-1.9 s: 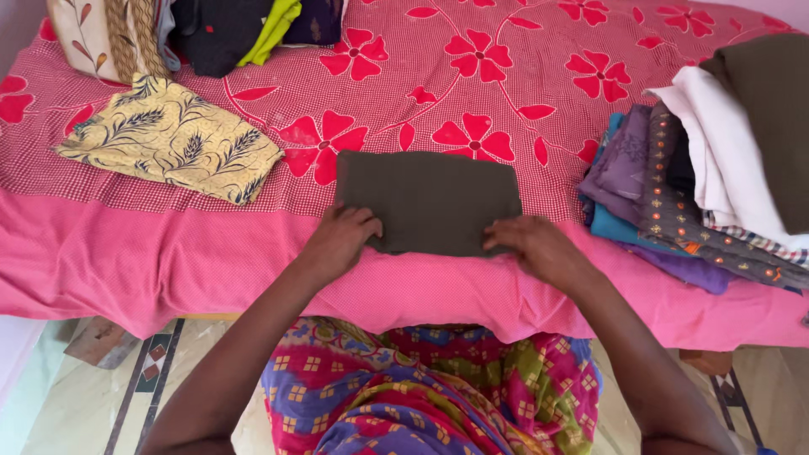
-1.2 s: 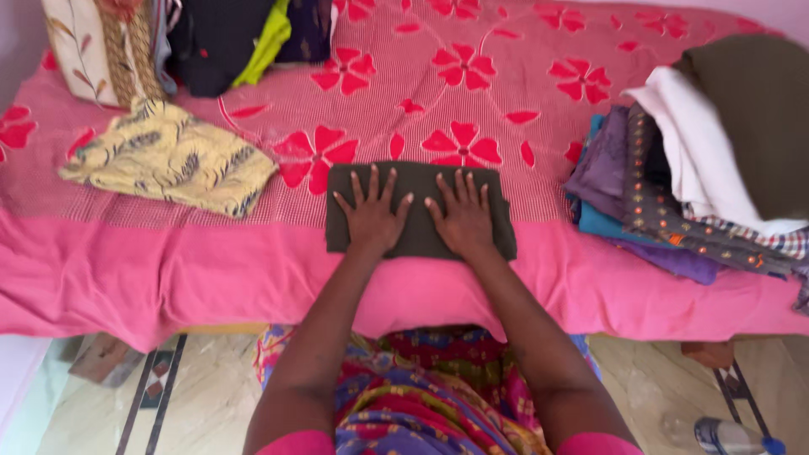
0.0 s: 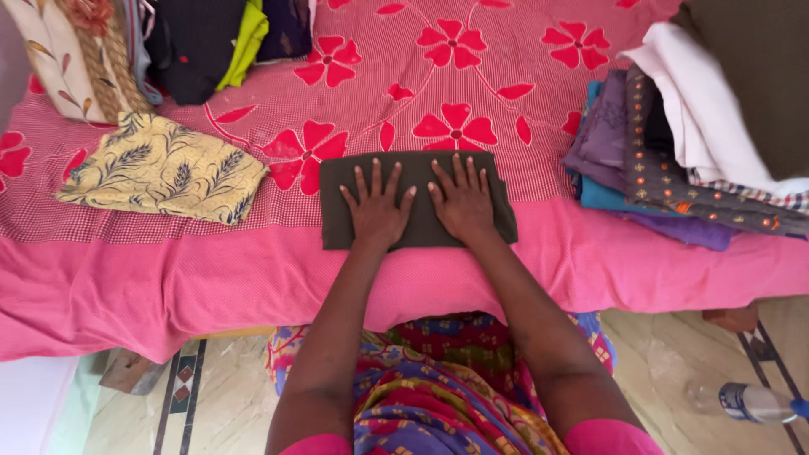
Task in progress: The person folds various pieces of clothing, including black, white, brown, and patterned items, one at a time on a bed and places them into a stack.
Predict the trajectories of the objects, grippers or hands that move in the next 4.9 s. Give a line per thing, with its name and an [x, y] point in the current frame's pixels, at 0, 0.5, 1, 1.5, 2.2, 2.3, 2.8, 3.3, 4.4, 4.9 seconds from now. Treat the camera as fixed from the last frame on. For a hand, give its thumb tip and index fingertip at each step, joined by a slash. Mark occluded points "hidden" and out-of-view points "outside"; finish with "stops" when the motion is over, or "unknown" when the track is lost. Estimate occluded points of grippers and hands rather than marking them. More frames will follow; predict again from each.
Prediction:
left hand: [413, 194]/[394, 166] [357, 185]/[335, 166] [440, 203]/[433, 176] [438, 198]/[418, 166] [417, 198]/[397, 170] [440, 208]/[424, 183] [412, 185]/[388, 160] [396, 202]/[360, 179] [400, 198]/[371, 174] [440, 207]/[420, 182]
right hand: [432, 190]/[437, 163] [486, 179]/[495, 155] [453, 207]/[460, 176] [463, 194]/[471, 166] [458, 198]/[471, 165] [428, 216]/[431, 180] [463, 177]/[469, 154] [481, 199]/[504, 171] [481, 186]/[497, 162] [440, 213]/[439, 180]

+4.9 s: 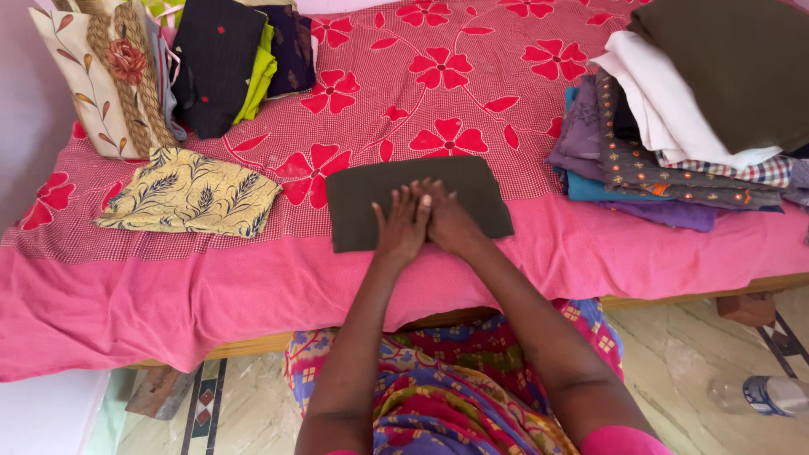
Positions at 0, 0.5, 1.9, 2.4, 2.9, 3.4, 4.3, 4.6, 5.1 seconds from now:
left hand: [422, 203]/[405, 185] [412, 197]/[397, 178] [361, 214]/[319, 207] [359, 222]/[316, 214] [364, 221]/[321, 214] [426, 207]/[404, 188] [365, 215]/[327, 204] [415, 208]/[404, 196] [405, 195]/[387, 178]
right hand: [425, 211]/[422, 182] [417, 196]/[416, 173] [461, 202]/[478, 177] unknown

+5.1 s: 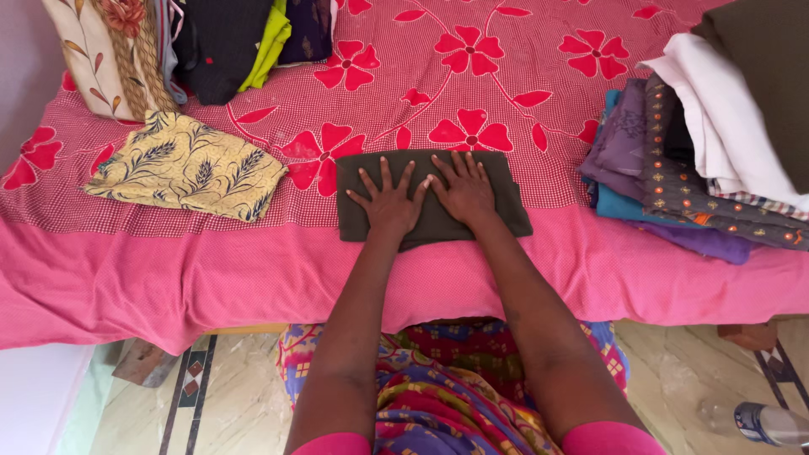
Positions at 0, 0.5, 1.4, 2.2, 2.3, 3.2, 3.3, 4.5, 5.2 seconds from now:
dark olive folded garment: [431, 197] [431, 197] [431, 197] [431, 197] [431, 197] [431, 197] [431, 197] [443, 182] [423, 225]
left hand: [429, 185]/[410, 162] [403, 182]/[375, 161] [405, 193]/[370, 166] [416, 179]/[391, 155] [405, 180]/[377, 157] [385, 200]/[353, 179] [426, 200]/[411, 177] [393, 166]/[374, 146] [408, 220]/[396, 201]
right hand: [431, 181]/[436, 155] [450, 171]/[465, 150] [465, 194]/[491, 161] [442, 173]/[454, 149] [446, 174]/[459, 151] [477, 199]/[502, 171] [433, 205]/[437, 176] [486, 170]/[497, 141] [469, 228]/[459, 206]

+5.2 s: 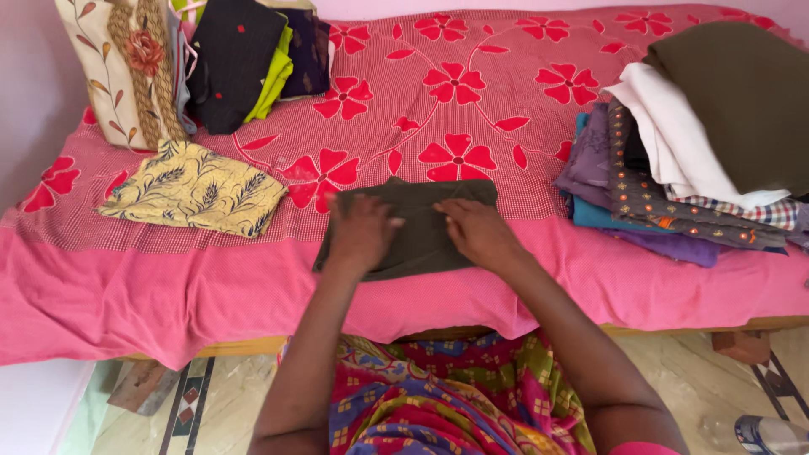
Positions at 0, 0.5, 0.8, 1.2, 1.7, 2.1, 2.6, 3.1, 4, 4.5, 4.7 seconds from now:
left hand: [397, 224]/[387, 209] [405, 201]/[389, 178] [385, 197]/[368, 180] [379, 199]/[355, 179] [420, 204]/[407, 181] [380, 196]/[368, 180] [375, 186]/[365, 175] [378, 168]/[371, 169] [420, 210]/[406, 186] [387, 195]/[375, 180] [347, 187]/[344, 190]
right hand: [451, 229]/[442, 210] [444, 197]/[449, 175] [459, 189]/[465, 171] [474, 192]/[489, 175] [433, 206]/[435, 182] [464, 191]/[470, 173] [447, 203]/[451, 181] [441, 212]/[440, 192] [424, 218]/[426, 192] [438, 198]/[461, 178] [442, 193]/[464, 183]

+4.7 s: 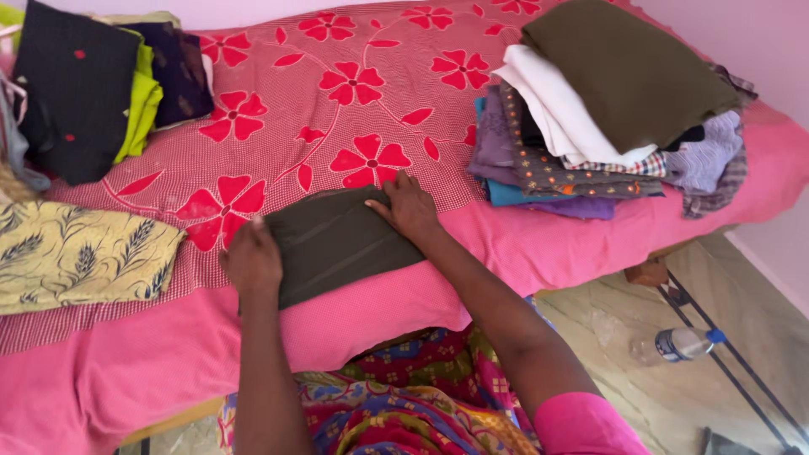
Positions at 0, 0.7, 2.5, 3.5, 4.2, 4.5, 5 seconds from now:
dark olive folded garment: [335, 243] [342, 224] [503, 52] [558, 71] stops
yellow wheat-patterned garment: [69, 253] [69, 253] [31, 248] [366, 180] [315, 260] stops
left hand: [260, 220]/[258, 222] [194, 242]/[230, 232] [130, 269]/[115, 252] [331, 108]/[328, 92] [176, 270]/[192, 246] [289, 249]/[276, 226] [245, 250]/[207, 232]
right hand: [367, 205]/[388, 190] [356, 156]/[380, 167] [507, 129]/[517, 113] [423, 87]/[421, 88] [241, 334]/[229, 322] [290, 274]/[292, 239] [365, 225]/[375, 194]

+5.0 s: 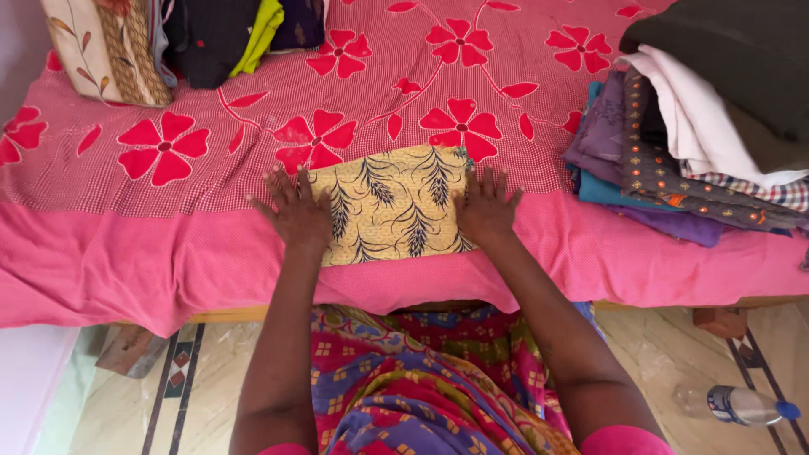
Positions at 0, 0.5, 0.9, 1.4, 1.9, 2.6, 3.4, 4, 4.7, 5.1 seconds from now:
yellow wheat-patterned garment: [392, 206] [392, 206] [392, 206] [392, 206] [392, 206] [392, 206] [401, 211] [403, 214] stops
left hand: [333, 189]/[304, 164] [359, 191]/[342, 168] [335, 187]/[308, 163] [360, 213]/[333, 188] [395, 210]/[378, 188] [397, 200]/[378, 178] [348, 184]/[335, 166] [349, 260]/[352, 236] [375, 230]/[351, 199] [371, 207]/[343, 181]
right hand: [448, 193]/[464, 164] [405, 187]/[408, 162] [453, 172]/[468, 149] [419, 212]/[433, 184] [402, 217]/[409, 184] [403, 203]/[405, 173] [442, 179]/[450, 154] [500, 227]/[470, 216] [432, 208]/[444, 179] [444, 191]/[462, 164]

